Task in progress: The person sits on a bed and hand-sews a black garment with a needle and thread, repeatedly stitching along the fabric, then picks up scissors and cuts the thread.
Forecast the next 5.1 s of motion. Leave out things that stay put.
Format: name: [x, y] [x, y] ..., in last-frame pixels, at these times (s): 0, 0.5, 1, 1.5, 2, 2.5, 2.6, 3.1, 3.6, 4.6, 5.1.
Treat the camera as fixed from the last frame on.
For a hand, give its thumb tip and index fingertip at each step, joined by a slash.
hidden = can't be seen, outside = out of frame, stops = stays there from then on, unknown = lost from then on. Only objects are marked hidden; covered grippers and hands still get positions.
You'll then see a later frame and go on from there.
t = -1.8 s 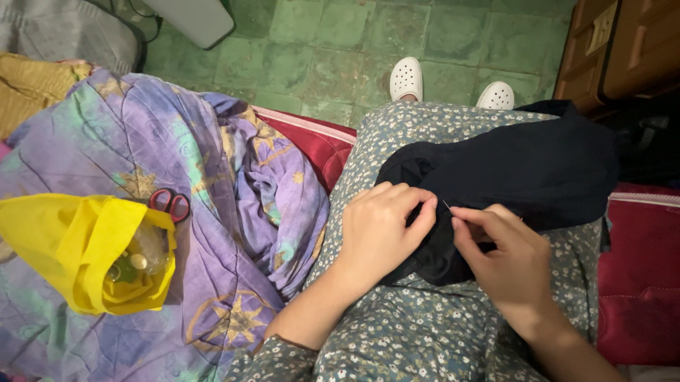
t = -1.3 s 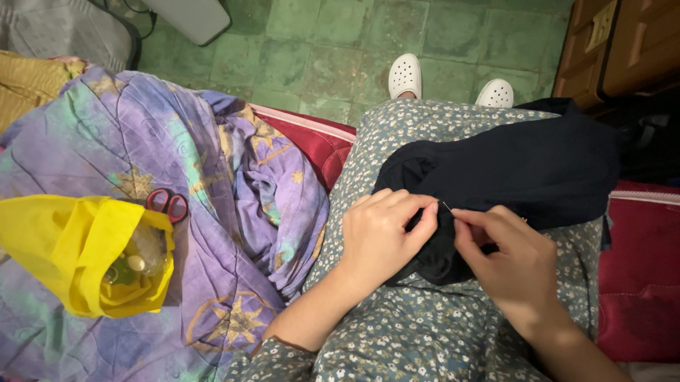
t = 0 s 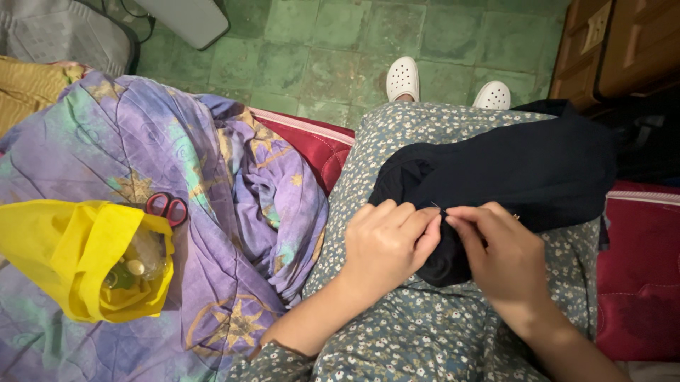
black garment: [494, 178] [496, 179] [493, 179] [497, 173] [497, 144] [464, 171] [463, 169] [494, 157] [487, 188] [496, 186] [498, 186]
sewing needle with thread: [439, 209] [438, 211] [441, 203] [445, 209] [450, 193] [465, 183] [462, 185] [448, 193] [492, 160] [562, 71] [574, 71]
left hand: [437, 220]/[433, 214] [428, 212]/[426, 201] [439, 225]/[434, 219] [439, 227]/[442, 215] [444, 227]/[440, 198] [444, 227]/[440, 189] [445, 227]/[441, 186] [449, 219]/[443, 183] [450, 221]/[442, 177] [447, 224]/[444, 183] [448, 223]/[446, 188]
right hand: [453, 217]/[455, 210] [451, 221]/[451, 214] [451, 218]/[454, 207] [455, 213]/[446, 207] [457, 188]/[454, 183] [480, 162]/[472, 170] [475, 162]/[468, 168] [461, 194]/[456, 189] [508, 150]/[504, 145] [584, 51]/[587, 54] [610, 48]/[614, 49]

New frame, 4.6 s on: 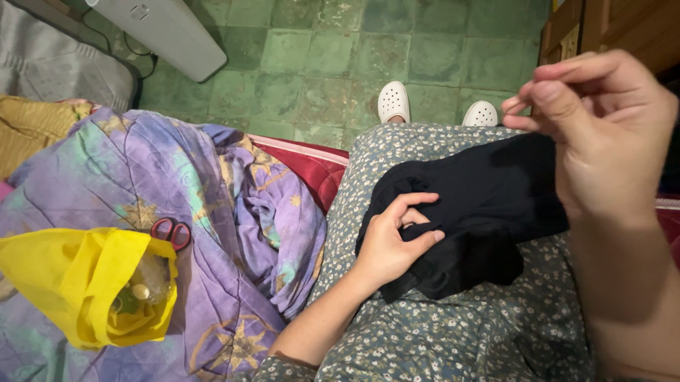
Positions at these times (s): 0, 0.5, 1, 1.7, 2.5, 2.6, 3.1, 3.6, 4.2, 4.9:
black garment: [480, 199] [482, 200] [475, 177] [475, 198] [480, 194] stops
sewing needle with thread: [528, 95] [540, 95] hidden hidden hidden [437, 230] [437, 222] [436, 224] stops
left hand: [439, 237]/[434, 198] [440, 237]/[436, 203] [389, 202]/[441, 215] [407, 222]/[418, 206] [424, 217]/[418, 214] [422, 217]/[419, 214] [426, 222]/[423, 217] [425, 223]/[424, 220] [428, 228]/[424, 224] [431, 231]/[426, 229]
right hand: [545, 78]/[548, 81] [568, 74]/[572, 76] [470, 228]/[467, 232] [443, 249]/[437, 241] [442, 240]/[440, 231] [444, 236]/[444, 225] stops

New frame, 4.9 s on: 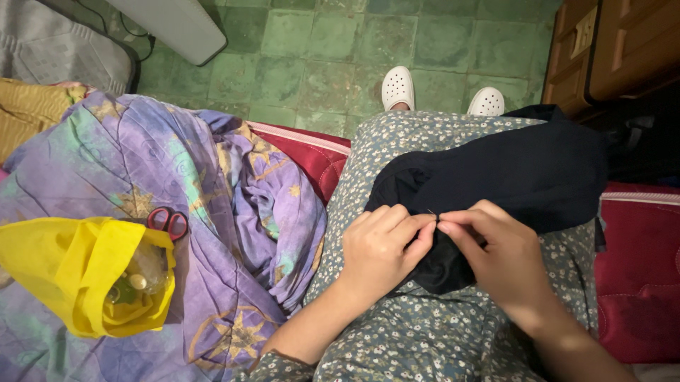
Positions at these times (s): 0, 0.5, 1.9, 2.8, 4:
black garment: [488, 185] [486, 186] [469, 177] [483, 191] [491, 194]
sewing needle with thread: [433, 214] [434, 217] [457, 204] [530, 118] [600, 81]
left hand: [433, 225]/[428, 223] [423, 213]/[423, 208] [438, 237]/[427, 174] [439, 226]/[435, 186] [414, 216]/[400, 186]
right hand: [444, 226]/[446, 216] [447, 229]/[446, 217] [470, 198]/[472, 196] [552, 107]/[559, 100] [606, 80]/[615, 82]

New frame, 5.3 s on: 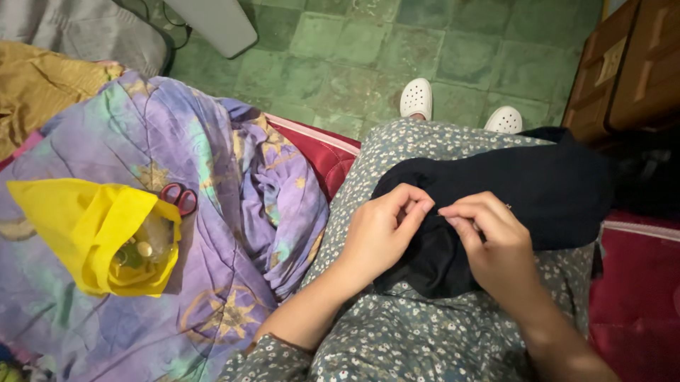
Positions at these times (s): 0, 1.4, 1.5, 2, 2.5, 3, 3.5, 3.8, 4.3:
black garment: [494, 184] [501, 185] [501, 186] [508, 182] stops
sewing needle with thread: [437, 214] [455, 214] [456, 214] [454, 215] [456, 212] [461, 209] [460, 213] [457, 214] [455, 220]
left hand: [429, 204]/[425, 203] [449, 219]/[443, 218] [448, 218]/[444, 215] [444, 223]/[438, 213] [445, 221]/[442, 211] [445, 219]/[444, 210] [446, 223]/[445, 214] [445, 223]/[439, 218] [444, 226]/[438, 220]
right hand: [449, 216]/[447, 210] [467, 214]/[468, 208] [466, 214]/[467, 208] [466, 211]/[465, 203] [468, 209]/[465, 203] [468, 212]/[466, 206] [465, 215]/[465, 209] [462, 218]/[462, 210] [463, 222]/[467, 215]

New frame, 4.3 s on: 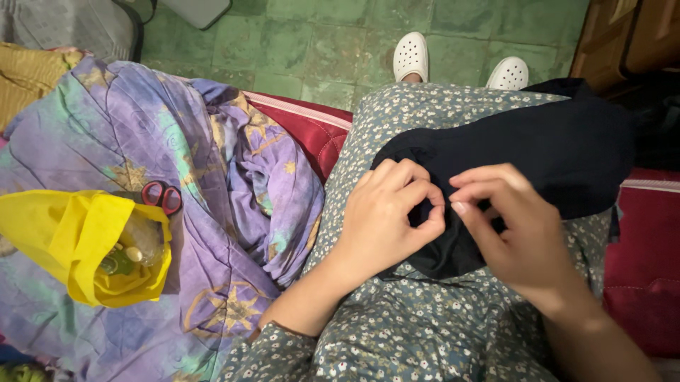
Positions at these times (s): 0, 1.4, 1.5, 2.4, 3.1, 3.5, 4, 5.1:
black garment: [506, 153] [510, 175] [510, 175] [503, 153] [503, 153] [499, 154] [497, 156] [502, 178]
sewing needle with thread: [450, 204] [603, 250] [604, 248] [453, 184] [439, 187] [445, 190] [505, 195] [603, 244]
left hand: [439, 211]/[432, 205] [451, 203]/[445, 199] [452, 203]/[447, 199] [415, 209]/[411, 209] [422, 187]/[421, 182] [442, 198]/[439, 189] [440, 202]/[432, 198] [448, 197]/[443, 193]
right hand: [460, 205]/[463, 198] outside/[668, 240] outside/[668, 236] [460, 192]/[457, 178] [451, 192]/[440, 186] [455, 190]/[452, 186] [496, 188]/[496, 181] [673, 246]/[648, 242]

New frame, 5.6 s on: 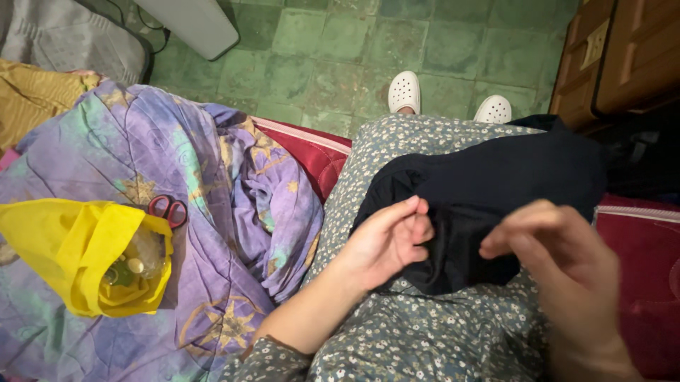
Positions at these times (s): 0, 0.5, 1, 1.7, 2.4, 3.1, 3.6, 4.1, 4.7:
black garment: [487, 191] [487, 191] [487, 191] [480, 168] [481, 190] [488, 183] [488, 183] [488, 183] [478, 172]
sewing needle with thread: [525, 236] [477, 217] [435, 201] [468, 206] [592, 233] hidden hidden [432, 201] [432, 208]
left hand: [413, 194]/[426, 207] [414, 212]/[409, 210] [420, 205]/[423, 198] [438, 212]/[431, 210] [438, 211]/[432, 210] [437, 230]/[464, 231] [411, 221]/[407, 216] [423, 201]/[422, 196] [435, 208]/[431, 202]
right hand: [517, 236]/[510, 231] [444, 210]/[429, 196] [448, 205]/[439, 197] [464, 204]/[461, 198] [642, 232]/[620, 236] [576, 267]/[568, 262] [443, 212]/[437, 195] [442, 206]/[438, 197] [443, 209]/[443, 202]

